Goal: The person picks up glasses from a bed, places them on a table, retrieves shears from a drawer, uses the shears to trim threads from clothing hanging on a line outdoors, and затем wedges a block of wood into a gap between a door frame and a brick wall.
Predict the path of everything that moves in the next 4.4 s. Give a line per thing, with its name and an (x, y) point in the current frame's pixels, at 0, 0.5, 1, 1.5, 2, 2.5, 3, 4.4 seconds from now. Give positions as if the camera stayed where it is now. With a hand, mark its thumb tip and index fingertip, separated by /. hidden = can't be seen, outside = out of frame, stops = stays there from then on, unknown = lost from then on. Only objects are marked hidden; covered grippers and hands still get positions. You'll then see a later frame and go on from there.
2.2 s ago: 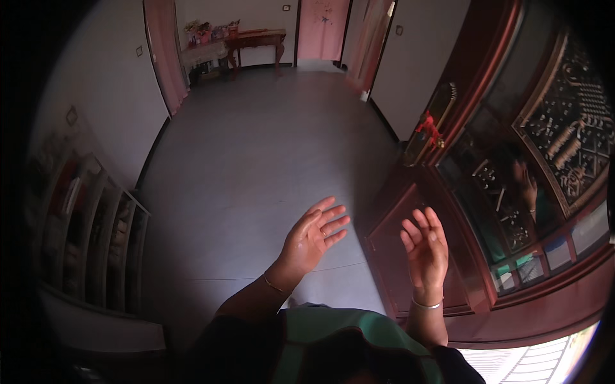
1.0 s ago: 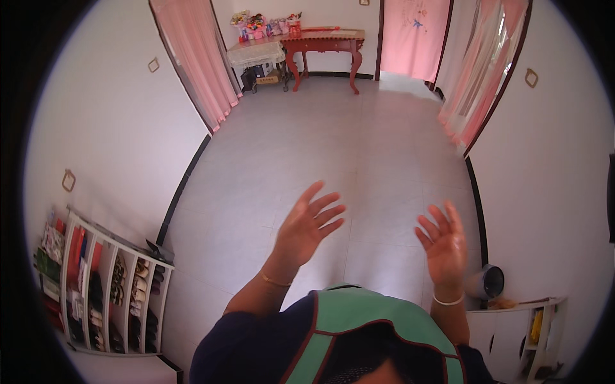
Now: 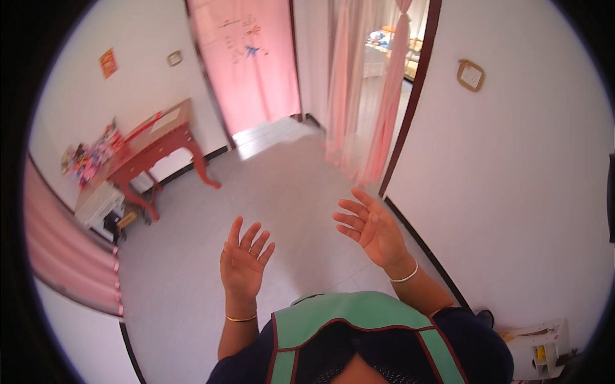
sheer pink door curtain: (365, 96) (365, 96) (365, 96) (428, 98) (422, 85) (415, 72) (408, 59) (408, 59)
left hand: (224, 242)/(240, 217) (313, 102)/(325, 104) (327, 61)/(334, 64) (370, 43)/(376, 47) (402, 38)/(405, 41) (438, 45)/(443, 49) (472, 58)/(477, 64) (507, 85)/(509, 87)
right hand: (370, 213)/(353, 192) (370, 103)/(364, 99) (354, 63)/(349, 62) (431, 52)/(436, 54) (445, 44)/(449, 45) (453, 55)/(455, 56) (481, 64)/(484, 66) (505, 80)/(509, 84)

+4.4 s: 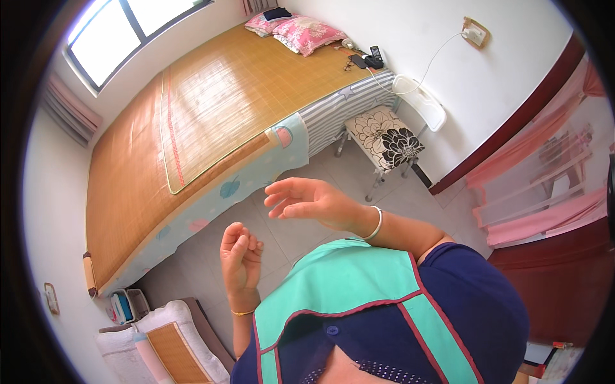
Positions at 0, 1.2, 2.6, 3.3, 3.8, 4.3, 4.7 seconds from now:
round-framed eyeglasses: (350, 64) (350, 64) (350, 64) (345, 70) (244, 56) (168, 240) (150, 294)
left hand: (244, 241)/(238, 223) (170, 317)/(173, 292) (222, 85)/(232, 81) (249, 61)/(254, 58) (213, 98)/(215, 94) (165, 242)/(166, 240) (144, 286)/(144, 285)
right hand: (289, 211)/(269, 191) (190, 280)/(179, 271) (338, 67)/(336, 69) (349, 66)/(347, 67) (259, 55)/(254, 58) (173, 225)/(174, 231) (146, 279)/(146, 283)

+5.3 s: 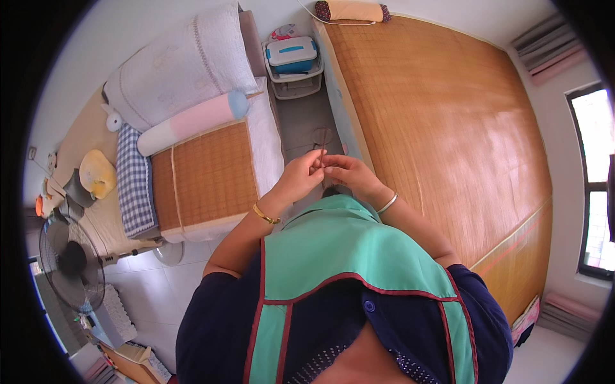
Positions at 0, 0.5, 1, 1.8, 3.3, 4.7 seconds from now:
round-framed eyeglasses: (321, 143) (311, 60) (300, 54) (297, 60) hidden hidden
black metal shears: hidden (303, 34) (302, 51) (301, 70) (233, 347) outside
left hand: (323, 171)/(326, 155) (309, 63)/(309, 53) (296, 46)/(298, 45) (297, 81)/(298, 84) (240, 341)/(229, 341) outside
right hand: (328, 168)/(321, 161) (312, 57)/(308, 60) (299, 47)/(297, 47) (309, 76)/(311, 75) (245, 317)/(225, 326) outside

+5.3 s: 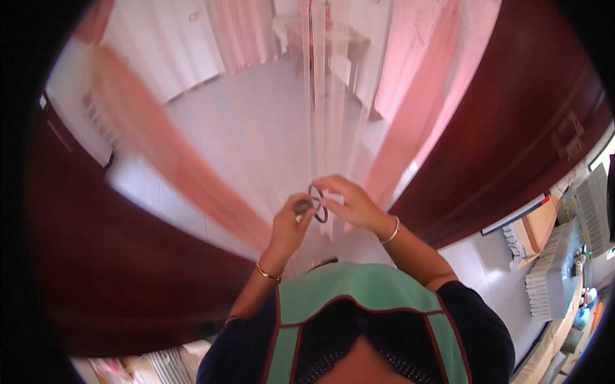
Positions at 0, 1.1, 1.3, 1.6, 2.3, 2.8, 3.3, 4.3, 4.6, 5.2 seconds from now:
black metal shears: (313, 204) (164, 120) (154, 112) (123, 129) (81, 162) (70, 172) (63, 181) (58, 203) (62, 190) (67, 168)
striped mesh door curtain: hidden (88, 136) (88, 136) (88, 136) (88, 136) (88, 136) (88, 136) (53, 220) (58, 209) (85, 143)
left hand: (312, 211)/(307, 198) (167, 121)/(162, 122) (157, 113)/(153, 113) (127, 130)/(123, 130) (84, 162)/(82, 162) (73, 173)/(71, 171) (65, 182)/(63, 180) (58, 198)/(56, 197) (58, 197)/(56, 197) (68, 168)/(69, 167)
right hand: (324, 203)/(316, 184) (196, 92)/(190, 91) (173, 101)/(168, 103) (135, 122)/(132, 126) (89, 158)/(88, 161) (71, 171)/(71, 174) (65, 180)/(64, 182) (59, 201)/(60, 202) (63, 190)/(63, 191) (68, 168)/(68, 169)

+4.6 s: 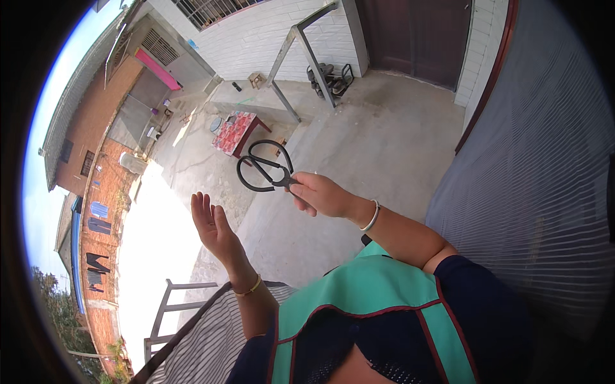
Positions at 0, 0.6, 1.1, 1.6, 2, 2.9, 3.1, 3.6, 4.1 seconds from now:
black metal shears: (283, 180) (341, 40) (367, 6) outside outside outside outside outside outside
striped mesh door curtain: (226, 336) (549, 110) (549, 110) hidden hidden hidden hidden hidden hidden
gray mesh door curtain: (413, 38) (413, 38) (413, 38) (427, 23) (430, 22) (353, 21) (357, 26) (304, 35) (329, 32)
dark red door with glass panes: (413, 34) (413, 34) (413, 34) (413, 34) (413, 34) outside outside (402, 3) (398, 4)
left hand: (218, 208)/(195, 196) (344, 43)/(352, 44) (369, 6)/(371, 6) (380, 0)/(381, 1) outside outside outside outside/(370, 0) outside/(376, 1)
right hand: (293, 187)/(295, 197) (348, 46)/(343, 47) (389, 3)/(389, 1) outside outside outside outside outside outside

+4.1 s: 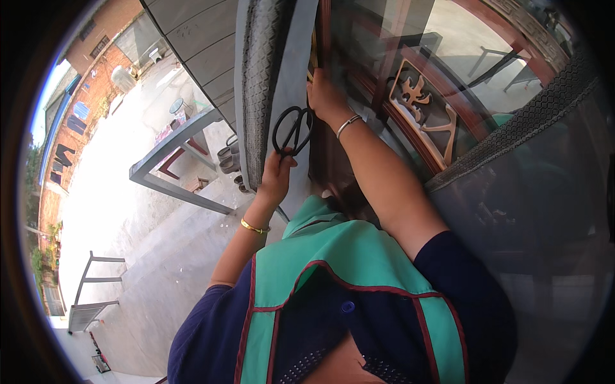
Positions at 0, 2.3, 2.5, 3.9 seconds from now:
black metal shears: (285, 149) (362, 42) (346, 53) (323, 72)
dark red door with glass panes: (404, 130) hidden hidden (345, 61)
dark wooden drawer: hidden (341, 40) hidden (315, 76)
left hand: (287, 157)/(289, 151) (364, 42)/(364, 42) (347, 52)/(346, 53) (325, 71)/(324, 72)
right hand: (306, 87)/(316, 79) (374, 45)/(369, 49) (351, 52)/(348, 55) (314, 85)/(313, 87)

